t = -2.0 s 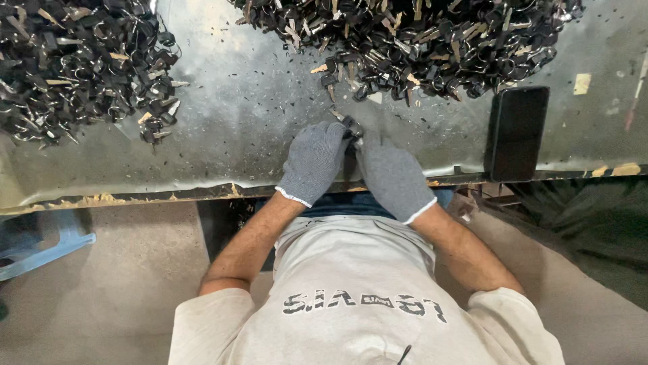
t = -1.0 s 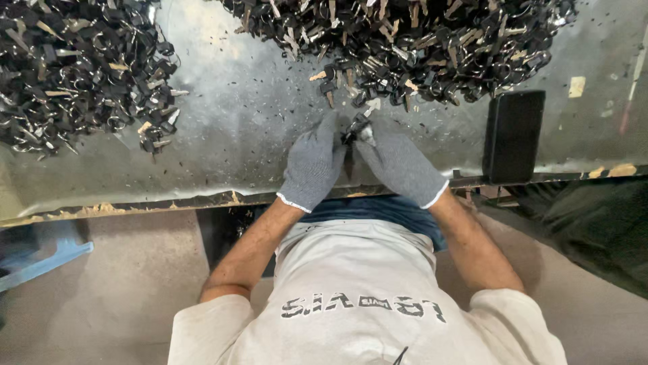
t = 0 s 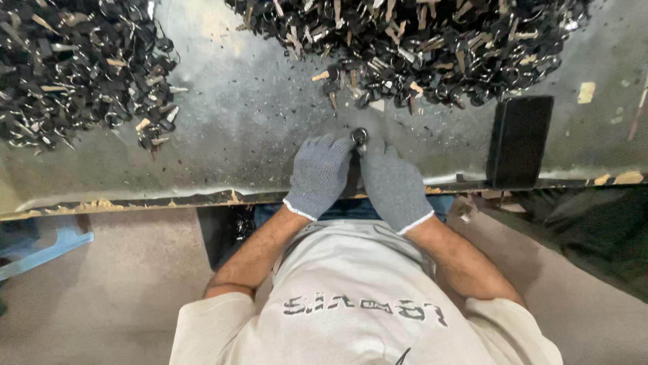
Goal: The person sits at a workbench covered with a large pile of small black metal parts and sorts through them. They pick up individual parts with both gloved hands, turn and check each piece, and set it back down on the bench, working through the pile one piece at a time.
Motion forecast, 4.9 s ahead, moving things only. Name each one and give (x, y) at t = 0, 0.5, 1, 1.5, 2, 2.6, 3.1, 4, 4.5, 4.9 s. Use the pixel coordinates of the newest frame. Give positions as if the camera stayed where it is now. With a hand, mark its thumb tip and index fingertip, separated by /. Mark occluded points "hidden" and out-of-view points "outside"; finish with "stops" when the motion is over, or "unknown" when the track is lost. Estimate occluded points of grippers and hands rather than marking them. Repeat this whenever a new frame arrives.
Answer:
small metal trimming blade: (361, 149) (358, 143) (363, 152) (360, 143) (369, 139) (366, 139) (363, 139) (361, 153) (359, 162) (381, 146)
black-headed keys on a ring: (357, 137) (176, 116) hidden hidden hidden hidden hidden hidden hidden hidden
black-headed keys on a ring: (331, 88) (331, 77) (343, 114) (352, 126) (355, 120) (362, 119) (361, 121) (358, 132) (355, 131) (363, 130)
left hand: (347, 155)/(350, 140) (340, 90)/(321, 70) (343, 143)/(336, 121) (342, 147)/(344, 135) (340, 141)/(345, 120) (341, 145)/(349, 124) (343, 145)/(339, 141) (345, 167)/(345, 161) (327, 139)/(335, 110) (340, 144)/(338, 122)
right hand: (368, 153)/(378, 139) (361, 158)/(372, 145) (363, 164)/(376, 149) (359, 160)/(366, 150) (366, 156)/(376, 114) (370, 154)/(375, 124) (367, 153)/(381, 129) (372, 161)/(379, 151) (358, 175)/(373, 155) (373, 155)/(389, 140)

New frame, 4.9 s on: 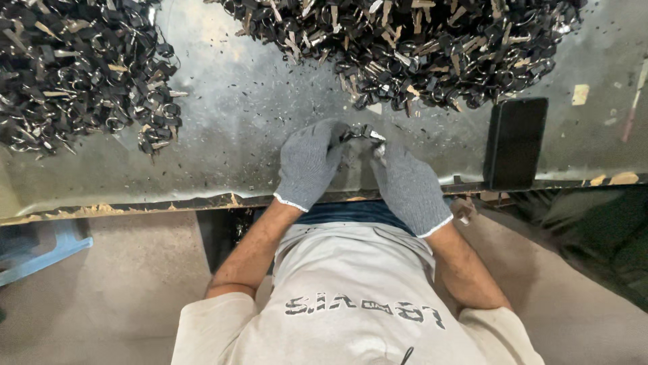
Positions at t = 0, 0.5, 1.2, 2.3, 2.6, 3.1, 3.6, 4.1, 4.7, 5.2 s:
small metal trimming blade: (379, 149) (365, 137) (361, 153) (363, 146) (373, 145) (357, 142) hidden hidden (360, 130) (362, 131)
black-headed keys on a ring: (360, 133) (356, 131) (361, 137) (175, 115) stops
black-headed keys on a ring: (361, 101) (361, 101) (361, 101) (361, 101) (370, 122) (359, 127) (363, 123) (357, 122) stops
left hand: (339, 147)/(336, 126) (340, 146)/(341, 123) (343, 153)/(335, 148) (344, 126)/(338, 103) (355, 134)/(352, 119) (341, 145)/(338, 139) (342, 153)/(344, 137) (344, 143)/(345, 130) (339, 140)/(340, 116) (342, 143)/(342, 116)
right hand: (372, 158)/(388, 143) (359, 152)/(370, 130) (364, 168)/(377, 142) (364, 158)/(374, 142) (372, 158)/(381, 140) (357, 155)/(369, 139) (368, 154)/(371, 146) (367, 142)/(374, 120) (358, 141)/(368, 119) (354, 141)/(358, 125)

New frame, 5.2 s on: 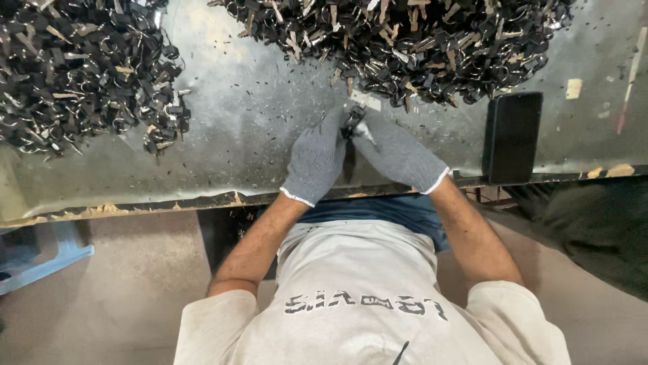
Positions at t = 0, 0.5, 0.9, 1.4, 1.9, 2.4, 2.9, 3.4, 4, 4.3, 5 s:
small metal trimming blade: (361, 131) (363, 143) (360, 142) (369, 146) (359, 136) (361, 143) (363, 150) (362, 146) (362, 150) (359, 147) (365, 135)
black-headed keys on a ring: (352, 121) (359, 123) (358, 129) (365, 135) (351, 125) (361, 121) (360, 125) (360, 133) (273, 118) (190, 117) (190, 117)
black-headed keys on a ring: hidden hidden hidden hidden (342, 75) (342, 75) (342, 75) (342, 75) (342, 75) (349, 75) (357, 134)
left hand: (343, 143)/(342, 116) (344, 140)/(342, 126) (344, 156)/(344, 122) (361, 137)/(367, 120) (347, 145)/(349, 133) (343, 143)/(353, 122) (347, 148)/(341, 142) (343, 152)/(340, 145) (315, 130)/(308, 129) (346, 81)/(345, 63) (345, 152)/(348, 139)
right hand: (354, 141)/(358, 125) (371, 155)/(382, 143) (356, 156)/(361, 143) (369, 159)/(381, 148) (369, 152)/(371, 137) (365, 154)/(369, 131) (366, 164)/(377, 153) (372, 156)/(379, 134) (358, 160)/(369, 148) (357, 161)/(364, 149) (371, 152)/(374, 140)

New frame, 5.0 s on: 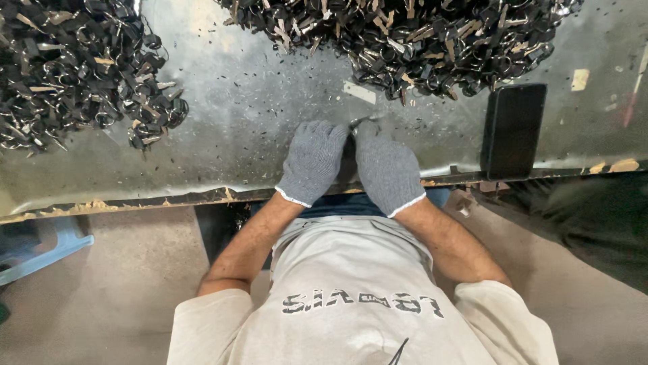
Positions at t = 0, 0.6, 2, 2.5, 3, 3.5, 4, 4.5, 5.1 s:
small metal trimming blade: (361, 127) (366, 116) (365, 141) (350, 157) (358, 132) (358, 132) (359, 131) (359, 130) (364, 135)
black-headed keys on a ring: (353, 126) (350, 113) (358, 130) (354, 125) (353, 122) (355, 119) (356, 121) (353, 123) (358, 129)
left hand: (341, 145)/(343, 131) (340, 137)/(340, 115) (344, 146)/(337, 148) (355, 130)/(356, 114) (342, 137)/(340, 126) (342, 136)/(343, 125) (344, 145)/(345, 130) (343, 141)/(346, 118) (346, 151)/(341, 145)
right hand: (367, 144)/(371, 132) (357, 129)/(367, 112) (367, 153)/(379, 124) (350, 171)/(358, 153) (355, 150)/(364, 141) (371, 139)/(374, 131) (368, 141)/(373, 127) (349, 149)/(355, 140) (355, 157)/(369, 136)

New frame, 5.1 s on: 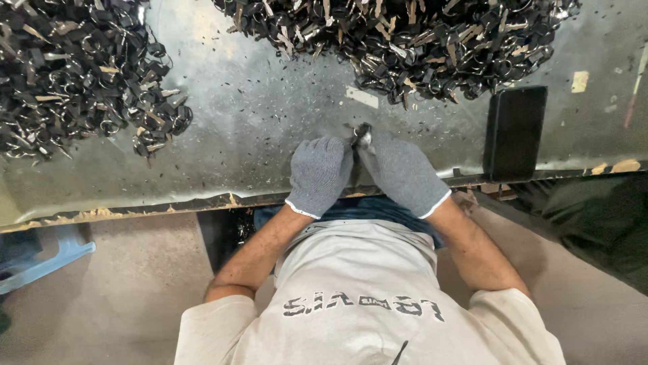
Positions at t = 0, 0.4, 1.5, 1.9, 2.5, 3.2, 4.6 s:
small metal trimming blade: (366, 139) (369, 141) (382, 156) (373, 150) (354, 128) (358, 133) (361, 132)
black-headed keys on a ring: (359, 133) (357, 132) (183, 115) hidden hidden hidden hidden
black-headed keys on a ring: hidden hidden hidden (356, 92) (355, 110) (354, 116) (355, 117)
left hand: (348, 154)/(343, 149) (346, 147)/(338, 142) (255, 133)/(256, 125) (347, 114)/(349, 96) (342, 137)/(343, 124) (344, 141)/(344, 127) (342, 140)/(342, 122)
right hand: (357, 161)/(371, 139) (374, 152)/(377, 132) (380, 169)/(391, 147) (372, 161)/(381, 129) (356, 138)/(370, 119) (374, 146)/(373, 123) (363, 141)/(375, 118)

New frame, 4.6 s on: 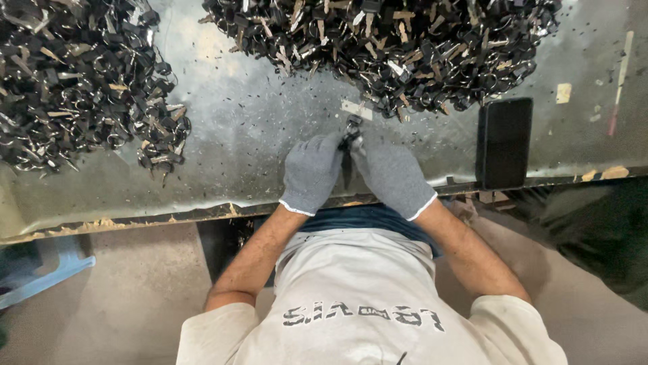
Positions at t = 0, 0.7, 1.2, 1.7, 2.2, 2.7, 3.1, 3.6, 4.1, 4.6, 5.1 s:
small metal trimming blade: (357, 144) (349, 166) (361, 152) (367, 144) (353, 154) (363, 157) (362, 146) (356, 144) (368, 146) (354, 147) (355, 147)
black-headed keys on a ring: (351, 130) (347, 138) (345, 130) (349, 133) (355, 128) (358, 134) (358, 135) (188, 140) stops
black-headed keys on a ring: hidden hidden hidden hidden hidden hidden hidden hidden (356, 138) (346, 129) (354, 130)
left hand: (339, 151)/(339, 135) (335, 148)/(329, 138) (344, 150)/(339, 140) (339, 158)/(341, 144) (341, 157)/(348, 137) (339, 162)/(335, 148) (344, 159)/(338, 153) (345, 90)/(328, 73) (338, 156)/(349, 138) (336, 159)/(341, 140) (343, 154)/(345, 141)
right hand: (360, 153)/(371, 131) (354, 177)/(359, 151) (363, 167)/(375, 135) (363, 156)/(373, 150) (363, 159)/(368, 135) (363, 171)/(372, 152) (360, 159)/(367, 148) (359, 158)/(365, 147) (371, 161)/(385, 136) (368, 163)/(369, 150) (363, 157)/(368, 143)

